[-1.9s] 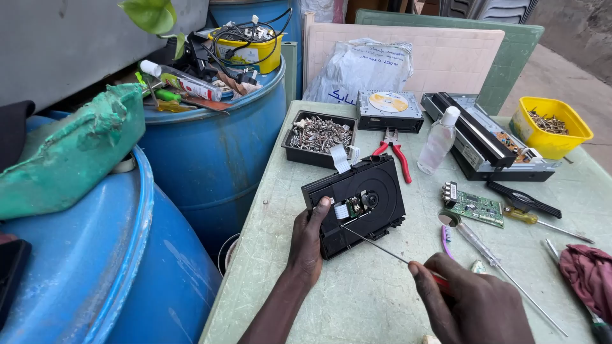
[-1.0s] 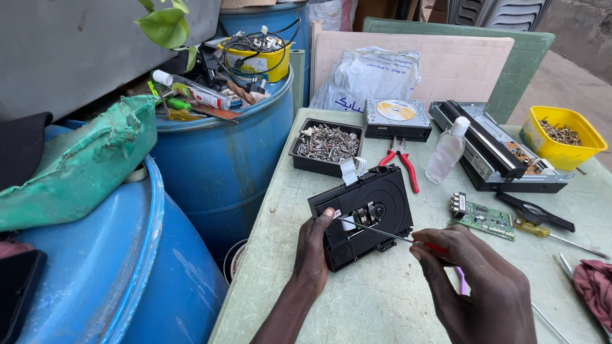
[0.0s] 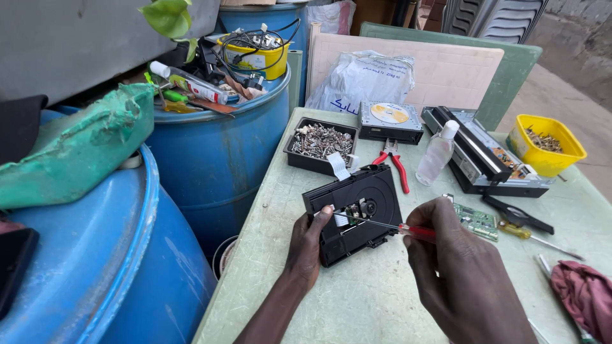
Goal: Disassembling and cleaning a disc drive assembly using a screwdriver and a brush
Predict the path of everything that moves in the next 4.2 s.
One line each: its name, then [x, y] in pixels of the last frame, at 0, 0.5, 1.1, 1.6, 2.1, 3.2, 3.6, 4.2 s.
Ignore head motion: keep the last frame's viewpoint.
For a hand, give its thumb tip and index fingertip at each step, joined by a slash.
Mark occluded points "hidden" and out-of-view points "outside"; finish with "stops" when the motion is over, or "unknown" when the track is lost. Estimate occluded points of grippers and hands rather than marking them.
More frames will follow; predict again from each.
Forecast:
red-handled screwdriver: [394, 226] [398, 223] [404, 223] [402, 219] [400, 215] [397, 219] [399, 221] [393, 222]
left hand: [330, 209]/[312, 207] [335, 211]/[336, 201] [344, 231]/[343, 216] [344, 232]/[342, 214] [342, 229]/[339, 215] [343, 231]/[343, 215] [342, 231]/[340, 216] [341, 226]/[340, 211]
right hand: [409, 242]/[412, 233] [403, 225]/[434, 239] [404, 232]/[416, 224] [411, 221]/[424, 224] [415, 226]/[419, 216] [402, 224]/[421, 226] [402, 227]/[412, 215] [400, 221]/[415, 228]

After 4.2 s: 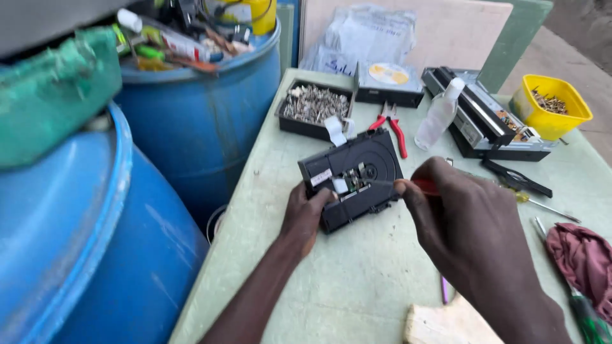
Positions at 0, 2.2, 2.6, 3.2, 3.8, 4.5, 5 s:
red-handled screwdriver: [394, 183] hidden [445, 196] [406, 223] [399, 214] [391, 209] [393, 207]
left hand: [336, 190]/[336, 175] [335, 192]/[333, 182] [338, 193]/[339, 176] [344, 190]/[335, 146] stops

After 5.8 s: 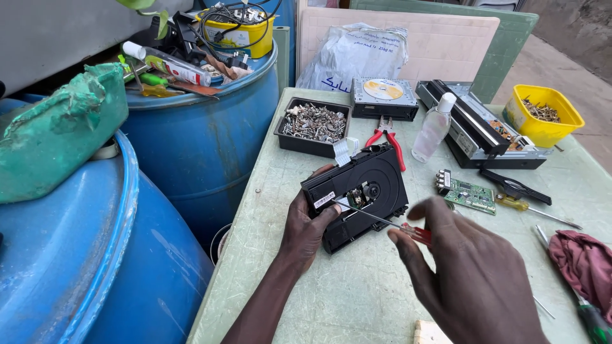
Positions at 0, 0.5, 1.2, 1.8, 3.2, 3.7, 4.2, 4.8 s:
black disc drive assembly: [356, 197] [355, 197] [351, 195] [355, 194] [376, 202] [373, 198] [365, 195] [382, 192]
red-handled screwdriver: [392, 224] [385, 222] [374, 189] [389, 203] [410, 278] [421, 276] [472, 187] [466, 185]
left hand: [341, 208]/[331, 168] [340, 205]/[330, 169] [337, 204]/[323, 171] [343, 206]/[329, 164] [359, 215]/[358, 171] [359, 212]/[349, 164] [345, 199]/[337, 178] [356, 185]/[350, 168]
right hand: [396, 234]/[420, 236] [390, 231]/[418, 233] [376, 189]/[405, 199] [392, 215]/[405, 207] [413, 293]/[418, 290] [432, 295]/[430, 284] [486, 213]/[471, 197] [478, 201]/[469, 189]

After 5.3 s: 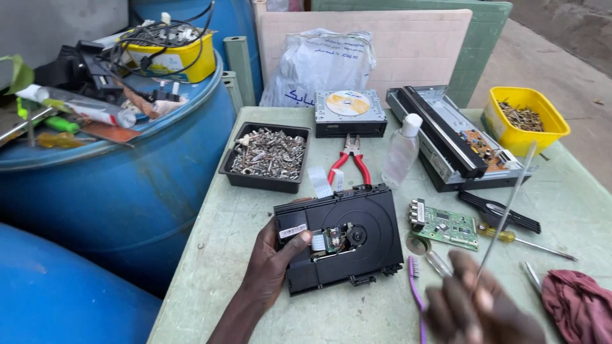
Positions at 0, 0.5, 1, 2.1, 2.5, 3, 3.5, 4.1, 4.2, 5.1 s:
black disc drive assembly: [338, 239] [340, 238] [338, 238] [333, 233] [331, 233] [332, 237] [333, 237] [333, 235] [328, 235] [357, 243]
red-handled screwdriver: [487, 255] [449, 262] [423, 267] [422, 289] [416, 291] [438, 300] [438, 292] [438, 299] [435, 295] [496, 260]
left hand: [309, 234]/[306, 203] [308, 232]/[305, 203] [311, 233]/[307, 197] [311, 241]/[308, 198] [312, 247]/[313, 200] [314, 251]/[317, 207] [315, 252]/[318, 206] [323, 256]/[319, 201] [327, 262]/[311, 191] [333, 276]/[346, 228]
right hand: [473, 285]/[466, 273] [414, 304]/[386, 292] [434, 282]/[430, 287] [448, 307]/[428, 286] [427, 306]/[417, 303] [443, 320]/[447, 301] [449, 309]/[469, 291] [445, 313]/[454, 324] [440, 316]/[453, 313] [499, 264]/[511, 241]

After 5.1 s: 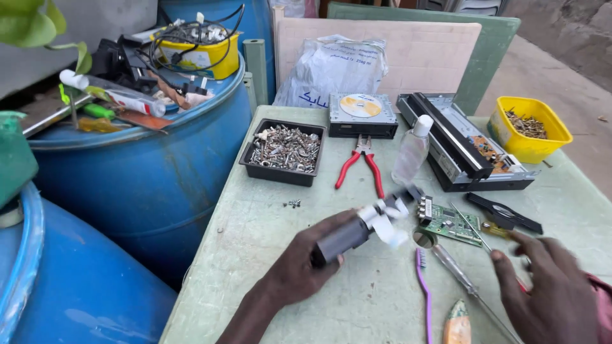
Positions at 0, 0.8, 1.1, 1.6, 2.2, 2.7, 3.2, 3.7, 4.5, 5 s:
black disc drive assembly: [363, 227] [349, 247] [348, 241] [344, 236] [343, 239] [351, 237] [351, 241] [333, 253] [333, 268] [332, 270]
left hand: [340, 257]/[353, 214] [301, 262]/[289, 213] [289, 242]/[289, 216] [287, 239]/[282, 209] [286, 239]/[282, 212] [286, 238]/[281, 208] [294, 241]/[290, 218] [285, 235]/[290, 233] [284, 244]/[276, 267] [285, 239]/[276, 239]
right hand: [493, 253]/[504, 234] [411, 253]/[404, 225] [409, 257]/[404, 223] [401, 278]/[399, 224] [400, 278]/[397, 224] [407, 276]/[404, 220] [405, 238]/[409, 251] [386, 234]/[381, 252] [329, 200]/[334, 204] [336, 202]/[339, 211]

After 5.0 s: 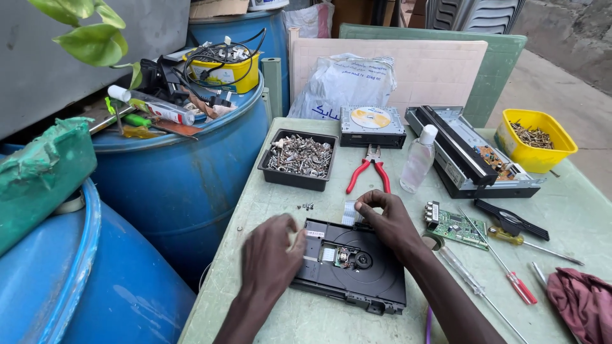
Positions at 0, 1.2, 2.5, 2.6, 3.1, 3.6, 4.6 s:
purple toothbrush: [429, 320] [429, 320] [429, 320] [429, 320] [429, 320] [429, 320] [392, 223]
left hand: [307, 235]/[299, 234] [353, 212]/[357, 216] [348, 212]/[357, 219] [348, 211]/[357, 218] [357, 218]/[359, 216] [362, 221]/[364, 214] [357, 215]/[357, 208]
right hand: [355, 201]/[357, 210] [357, 199]/[355, 209] [359, 206]/[355, 210] [362, 207]/[354, 206] [451, 226]/[447, 227] [412, 297]/[439, 310] [393, 221]/[391, 224]

